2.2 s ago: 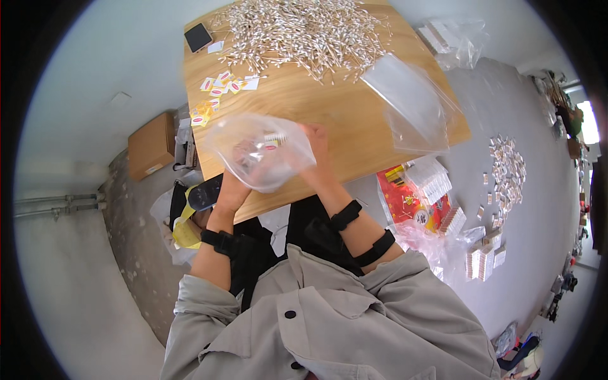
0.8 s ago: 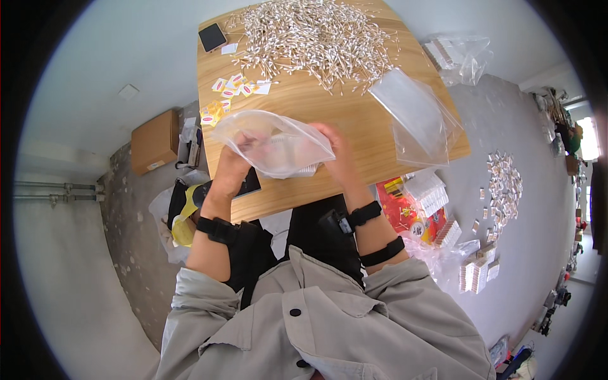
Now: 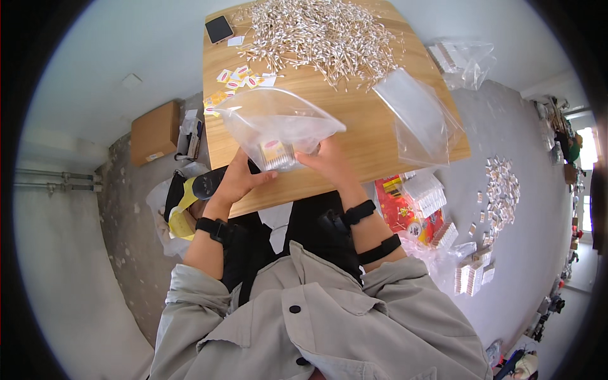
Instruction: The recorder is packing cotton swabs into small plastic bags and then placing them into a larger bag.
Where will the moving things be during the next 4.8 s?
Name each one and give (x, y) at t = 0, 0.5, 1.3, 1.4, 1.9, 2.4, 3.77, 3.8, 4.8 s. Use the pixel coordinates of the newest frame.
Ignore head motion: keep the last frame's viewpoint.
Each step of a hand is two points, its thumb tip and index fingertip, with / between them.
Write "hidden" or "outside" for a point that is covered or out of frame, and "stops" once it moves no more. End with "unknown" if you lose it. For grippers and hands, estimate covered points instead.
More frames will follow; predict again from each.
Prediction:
clear zip bag with swab packs: (280, 129) (280, 133) (286, 123) (287, 124) (281, 143) (286, 135) (285, 126) (284, 128) (278, 129)
left hand: (277, 176)/(262, 137) (268, 176)/(261, 141) (280, 174)/(272, 134) (278, 168)/(272, 139) (267, 167)/(268, 153) (280, 156)/(275, 144) (293, 178)/(274, 133) (304, 191)/(289, 139) (305, 172)/(292, 144)
right hand: (294, 157)/(304, 124) (290, 161)/(298, 128) (308, 141)/(300, 142) (308, 140)/(300, 140) (297, 157)/(299, 136) (298, 148)/(298, 140) (287, 137)/(293, 137) stops

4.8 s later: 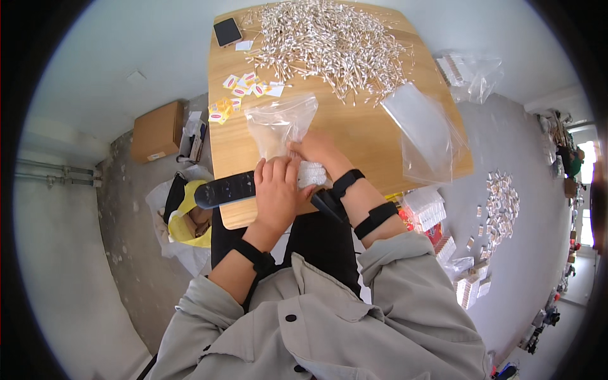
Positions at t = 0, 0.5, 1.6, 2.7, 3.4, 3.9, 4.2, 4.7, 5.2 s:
clear zip bag with swab packs: (284, 139) (284, 136) (280, 143) (278, 140) (279, 139) (317, 124) (347, 131) (332, 115) (296, 146)
left hand: (310, 185)/(299, 156) (315, 186)/(305, 158) (268, 161)/(262, 159) (295, 190)/(275, 155) (302, 189)/(295, 157) (256, 181)/(254, 170) (270, 186)/(276, 181) (256, 177)/(258, 171) (268, 157)/(264, 145)
right hand: (289, 147)/(296, 143) (289, 143)/(296, 142) (288, 143)/(296, 144) (289, 144)/(297, 143) (287, 142)/(297, 141) (322, 123)/(314, 127) (339, 122)/(329, 122) (342, 119)/(335, 117) (323, 152)/(321, 140)

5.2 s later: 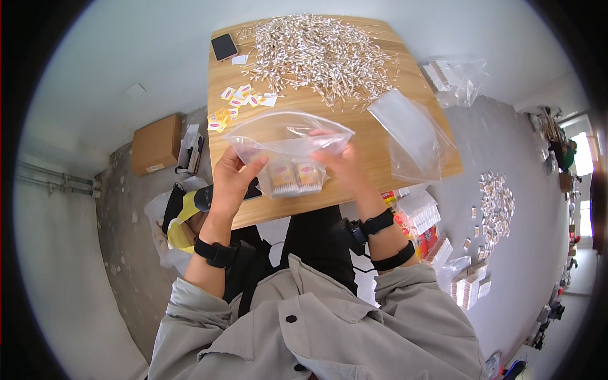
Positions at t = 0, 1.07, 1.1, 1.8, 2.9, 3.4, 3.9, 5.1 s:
clear zip bag with swab packs: (289, 152) (411, 105) (417, 105) (437, 115) (445, 105) stops
pile of loose cotton swabs: (316, 55) (316, 55) (316, 55) (316, 55) (305, 68) (297, 67) (304, 63) (299, 66)
left hand: (264, 159)/(259, 149) (173, 234)/(177, 235) (173, 237)/(177, 238) (270, 152)/(263, 125) (283, 161)/(275, 136) (286, 161)/(280, 133) (290, 154)/(285, 125) (286, 155)/(281, 129)
right hand: (313, 153)/(311, 144) (434, 103)/(429, 102) (440, 103)/(434, 103) (433, 97)/(448, 94) (364, 58)/(369, 53) (320, 62)/(323, 56) (391, 100)/(392, 99) (349, 87)/(360, 82)

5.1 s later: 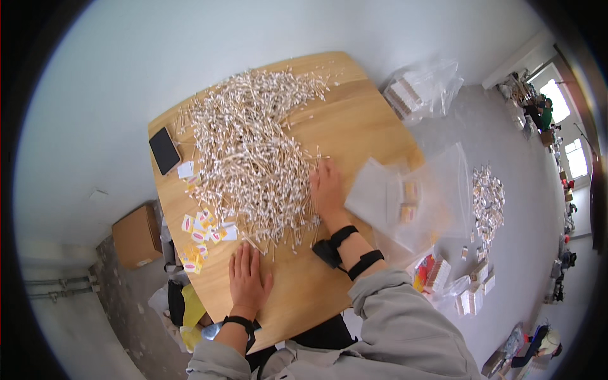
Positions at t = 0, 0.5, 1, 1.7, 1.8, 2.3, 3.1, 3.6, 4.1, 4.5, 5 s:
pile of loose cotton swabs: (254, 157) (247, 167) (256, 162) (252, 165) (249, 164) (260, 152) (254, 139) (254, 139) (256, 139) (261, 134) (261, 134)
yellow label card: (191, 183) (191, 183) (191, 183) (191, 183) (191, 183) (191, 183) (199, 187) (207, 214) stops
white label card: (185, 169) (185, 169) (185, 169) (185, 169) (185, 169) (185, 169) (185, 169) (185, 169) (185, 169) (190, 168) (196, 202)
right hand: (316, 173)/(327, 160) (312, 103)/(319, 95) (278, 99)/(279, 97) (277, 132)/(280, 122) (243, 155)/(241, 141) (238, 194)/(231, 183) (206, 180)/(204, 174) (209, 215)/(211, 202) (234, 157)/(235, 144) (200, 167)/(201, 152) (204, 201)/(202, 188)

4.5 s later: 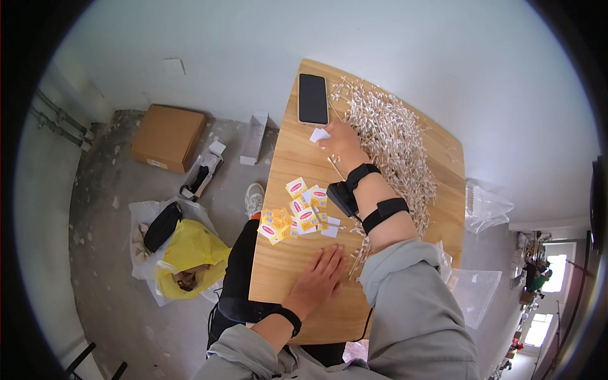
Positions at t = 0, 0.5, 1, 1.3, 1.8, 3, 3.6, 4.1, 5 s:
bunch of yellow and white label cards: (297, 212) (297, 212) (297, 212) (302, 210) (308, 206) (297, 251) (297, 252) (283, 253) (290, 259)
white label card: (319, 135) (318, 176) (304, 218) (304, 218) (309, 217) hidden hidden hidden hidden
left hand: (341, 284)/(343, 258) (338, 283)/(340, 256) (336, 282)/(342, 256) (302, 248)/(285, 218) (312, 244)/(300, 209) (296, 274)/(296, 242) (293, 269)/(292, 239) (272, 275)/(253, 243) (290, 276)/(286, 248)
right hand: (322, 140)/(331, 128) (321, 179)/(326, 166) (342, 222)/(345, 218) (374, 219)/(383, 209) (333, 221)/(336, 206) (314, 246)/(314, 231) (327, 250)/(319, 235) (324, 246)/(319, 232) (295, 254)/(302, 238)

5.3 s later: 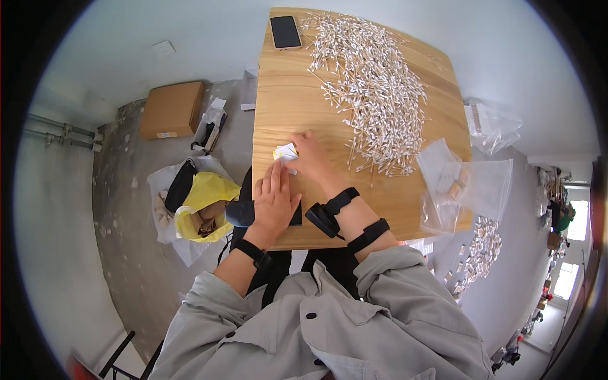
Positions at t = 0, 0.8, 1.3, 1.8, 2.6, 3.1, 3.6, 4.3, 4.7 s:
bunch of yellow and white label cards: (286, 156) (292, 162) (290, 164) (294, 163) (268, 163) (296, 161) (295, 164) stops
left hand: (297, 196)/(286, 167) (301, 196)/(285, 168) (298, 196)/(284, 169) (293, 195)/(283, 168) (266, 168)/(260, 162) (287, 167)/(285, 149) (289, 171)/(290, 153) (290, 181)/(289, 158) (284, 175)/(285, 165)
right hand: (288, 163)/(291, 141) (291, 168)/(293, 154) (287, 170)/(292, 156) (291, 164)/(295, 150) (272, 163)/(270, 150) (296, 165)/(296, 150) (298, 169)/(297, 158) (296, 174)/(294, 163) (297, 171)/(294, 165)

